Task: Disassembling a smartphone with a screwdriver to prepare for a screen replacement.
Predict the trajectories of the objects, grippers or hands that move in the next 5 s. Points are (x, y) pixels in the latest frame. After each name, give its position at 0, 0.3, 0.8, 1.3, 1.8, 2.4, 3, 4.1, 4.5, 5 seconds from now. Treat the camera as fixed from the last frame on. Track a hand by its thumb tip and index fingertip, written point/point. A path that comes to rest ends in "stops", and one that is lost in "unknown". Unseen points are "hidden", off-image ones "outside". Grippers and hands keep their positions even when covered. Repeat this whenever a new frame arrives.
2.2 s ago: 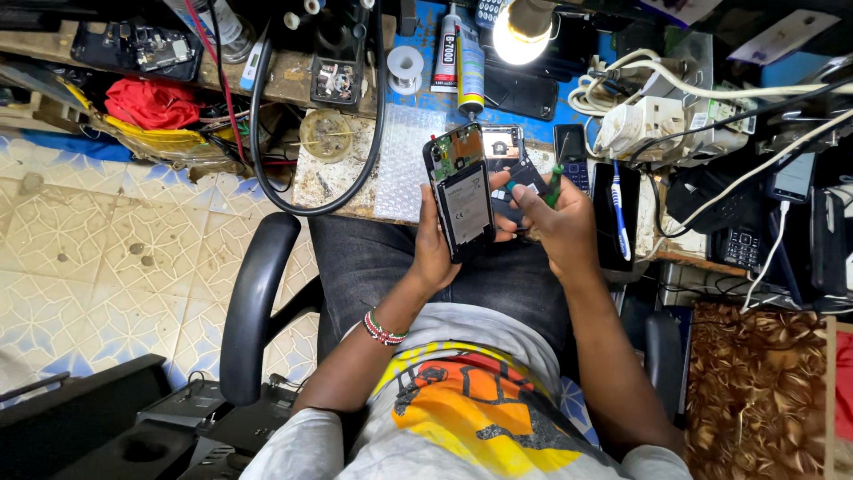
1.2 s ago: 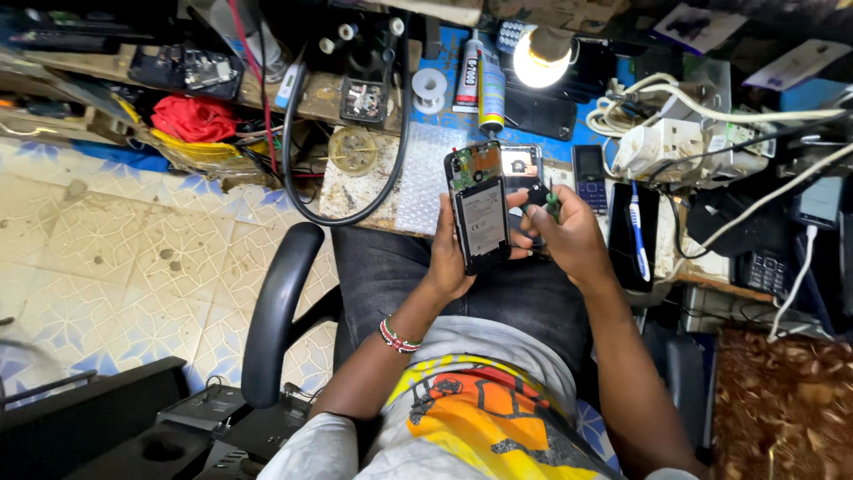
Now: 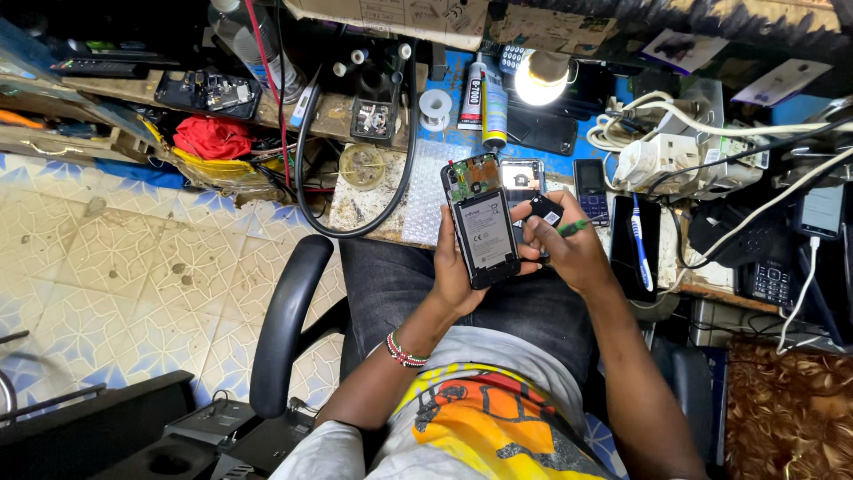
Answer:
opened smartphone with exposed battery: (482, 221) (482, 221) (481, 220) (485, 223) (470, 211) (467, 211) (470, 211) stops
green-handled screwdriver: (570, 228) (568, 228) (569, 224) (560, 213) (580, 218) (579, 225) (588, 237) (586, 236) (599, 223) (622, 218)
left hand: (445, 211)/(520, 208) (446, 212)/(519, 208) (445, 210)/(521, 206) (447, 211)/(525, 208) (434, 203)/(508, 196) (426, 198)/(504, 194) (430, 197)/(511, 197) (437, 203)/(512, 203) (439, 206)/(516, 207) (435, 199)/(505, 198)
right hand: (532, 218)/(531, 205) (531, 218)/(531, 204) (535, 218)/(531, 205) (538, 219)/(546, 205) (552, 222)/(543, 208) (530, 221)/(538, 202) (537, 221)/(538, 206) (534, 219)/(539, 205) (543, 221)/(543, 203) (591, 190)/(592, 184)

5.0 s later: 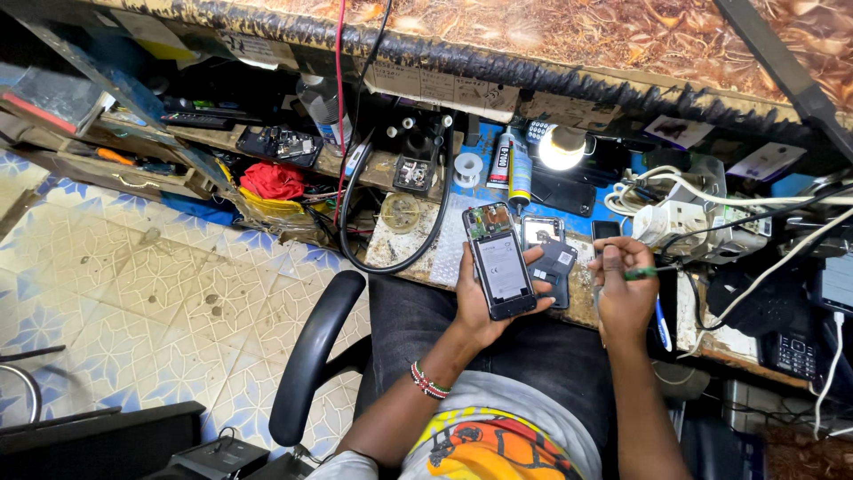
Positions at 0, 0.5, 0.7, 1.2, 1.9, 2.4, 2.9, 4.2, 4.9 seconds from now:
opened smartphone with exposed battery: (500, 261) (500, 261) (489, 252) (500, 264) (520, 288) (528, 291) (531, 293) (539, 296) (540, 294)
green-handled screwdriver: (640, 272) (604, 255) (588, 249) (581, 254) (591, 288) (575, 293) (565, 304) (585, 310) (582, 306)
left hand: (467, 243)/(531, 246) (470, 242)/(533, 248) (455, 233)/(525, 241) (469, 239)/(528, 245) (528, 274)/(531, 270) (528, 267)/(537, 255) (527, 267)/(540, 260) (536, 269)/(541, 275) (535, 274)/(535, 277)
right hand: (610, 245)/(611, 240) (600, 237)/(600, 234) (589, 240)/(589, 236) (578, 242)/(579, 240) (550, 266)/(548, 255) (541, 265)/(544, 256) (539, 269)/(544, 264) (556, 282)/(562, 277) (553, 279)/(555, 270)

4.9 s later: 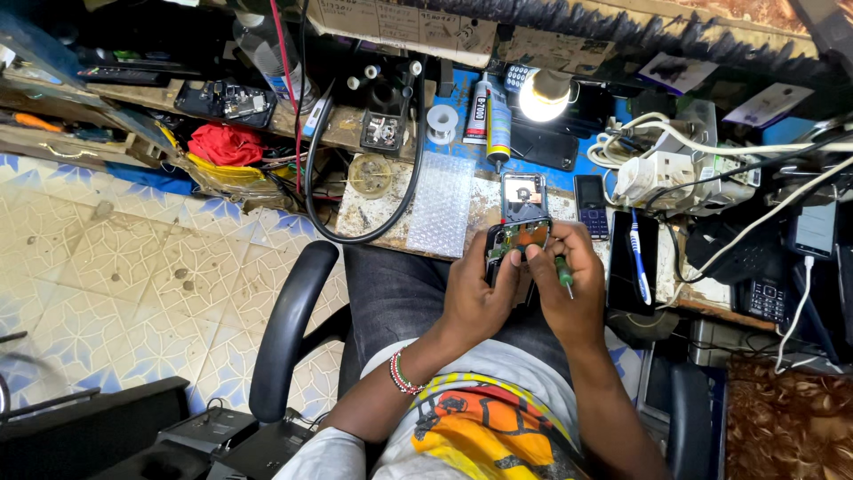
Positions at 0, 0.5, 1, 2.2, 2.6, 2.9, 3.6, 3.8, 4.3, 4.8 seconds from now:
opened smartphone with exposed battery: (520, 264) (514, 261) (508, 264) (486, 250) (457, 230) (463, 237) (470, 241) (485, 253) (500, 271) (503, 273)
green-handled screwdriver: (564, 273) (553, 266) (555, 272) (547, 312) (582, 272) (549, 235) (591, 218) (605, 231) (572, 248) (564, 257)
small black motherboard cover with QR sticker: (532, 222) (532, 222) (532, 222) (532, 222) (532, 222) (533, 220) (548, 213) (541, 218) (514, 229) (519, 232)
left hand: (514, 244)/(514, 247) (507, 245)/(505, 236) (506, 241)/(506, 235) (465, 212)/(514, 219) (425, 195)/(490, 206) (428, 196)/(496, 207) (451, 205)/(505, 221) (462, 208)/(519, 227) (476, 217)/(535, 242) (498, 230)/(535, 246)
right hand: (533, 246)/(535, 235) (526, 243)/(527, 235) (524, 243)/(529, 241) (507, 293)/(491, 291) (557, 248)/(552, 240) (532, 236)/(540, 207) (555, 210)/(562, 203) (547, 217)/(555, 200) (527, 230)/(531, 214) (533, 229)/(537, 209)

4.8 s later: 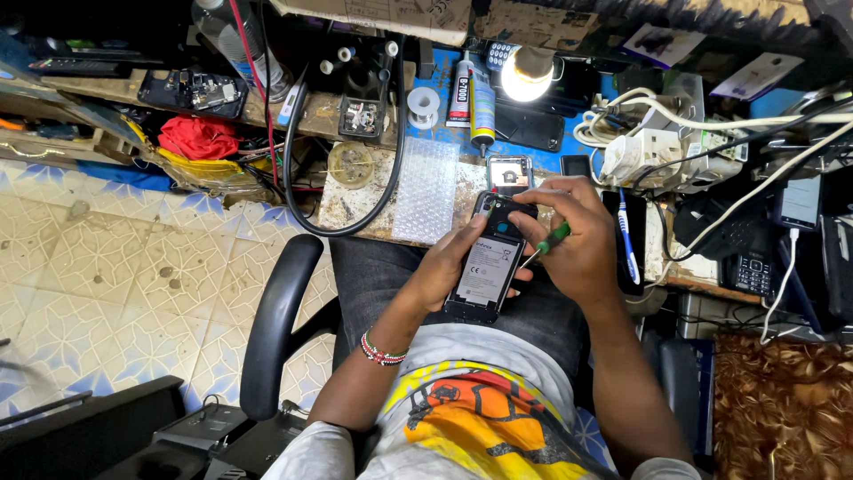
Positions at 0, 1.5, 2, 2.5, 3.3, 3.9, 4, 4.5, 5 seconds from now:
opened smartphone with exposed battery: (489, 260) (483, 271) (485, 273) (487, 271) (446, 242) (464, 258) (468, 258) (471, 263) (474, 265)
green-handled screwdriver: (550, 241) (557, 247) (555, 250) (551, 252) (562, 254) (557, 248) (562, 249) (569, 256) (571, 258)
small black motherboard cover with QR sticker: (504, 217) (488, 225) (489, 224) (492, 226) (442, 198) (468, 218) (469, 216) (476, 219) (477, 220)
left hand: (483, 217)/(521, 231) (497, 224)/(509, 242) (483, 233)/(482, 242) (486, 227)/(493, 230) (457, 207)/(473, 198) (476, 229)/(494, 223) (478, 225)/(500, 216) (479, 233)/(513, 221) (479, 233)/(513, 223)
right hand: (518, 213)/(522, 192) (516, 223)/(512, 236) (512, 231)/(501, 228) (506, 233)/(505, 227) (558, 255)/(565, 246) (561, 248)/(563, 239) (570, 249)/(572, 245) (587, 249)/(580, 251) (584, 252)/(581, 253)

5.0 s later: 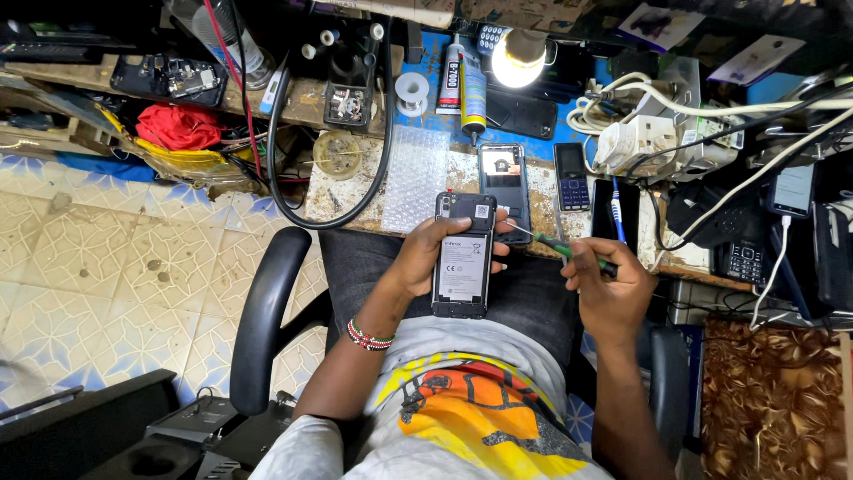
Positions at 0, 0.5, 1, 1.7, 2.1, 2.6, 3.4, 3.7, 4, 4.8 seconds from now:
opened smartphone with exposed battery: (464, 256) (467, 257) (464, 255) (463, 257) (431, 226) (416, 220) (413, 213) (424, 214) (422, 212) (450, 247)
green-handled screwdriver: (562, 248) (555, 252) (563, 259) (554, 265) (504, 309) (486, 306) (486, 294) (492, 294) (489, 292) (542, 260)
small black motherboard cover with QR sticker: (467, 211) (472, 216) (466, 211) (465, 210) (420, 183) (403, 179) (395, 175) (408, 180) (410, 180) (455, 205)
left hand: (469, 224)/(504, 213) (478, 227)/(504, 216) (476, 222)/(494, 217) (472, 223)/(493, 217) (432, 191)/(452, 192) (416, 188)/(429, 178) (410, 185)/(425, 170) (424, 192)/(437, 179) (424, 190)/(437, 178) (466, 217)/(473, 219)
right hand: (576, 242)/(573, 243) (562, 246)/(567, 236) (571, 263)/(580, 254) (570, 273)/(570, 263) (518, 319)/(519, 312) (500, 318)/(498, 307) (501, 306)/(500, 291) (506, 299)/(512, 302) (511, 290)/(513, 309) (548, 267)/(554, 260)

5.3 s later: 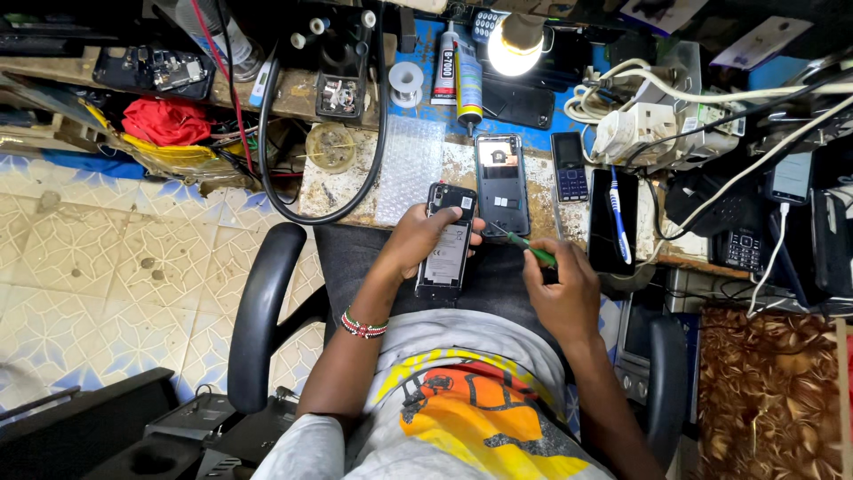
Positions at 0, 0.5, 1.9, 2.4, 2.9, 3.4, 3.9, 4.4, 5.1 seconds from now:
green-handled screwdriver: (529, 248) (553, 246) (571, 249) (561, 258) (542, 258) (534, 259) (525, 253) (533, 254) (539, 251)
small black motherboard cover with QR sticker: (452, 201) (459, 204) (453, 205) (433, 200) (431, 206) (433, 210) (438, 214) (451, 220) (453, 212)
left hand: (462, 212)/(471, 218) (460, 214)/(497, 208) (462, 219)/(479, 185) (446, 209)/(456, 173) (446, 216)/(459, 177) (449, 217)/(462, 180) (449, 220)/(457, 180) (459, 229)/(468, 184) (462, 224)/(476, 185)
right hand: (530, 251)/(534, 244) (568, 245)/(569, 244) (578, 254)/(588, 245) (573, 270)/(578, 256) (544, 275)/(560, 259) (536, 274)/(548, 259) (539, 258)/(537, 264) (565, 260)/(551, 269) (547, 251)/(552, 249)

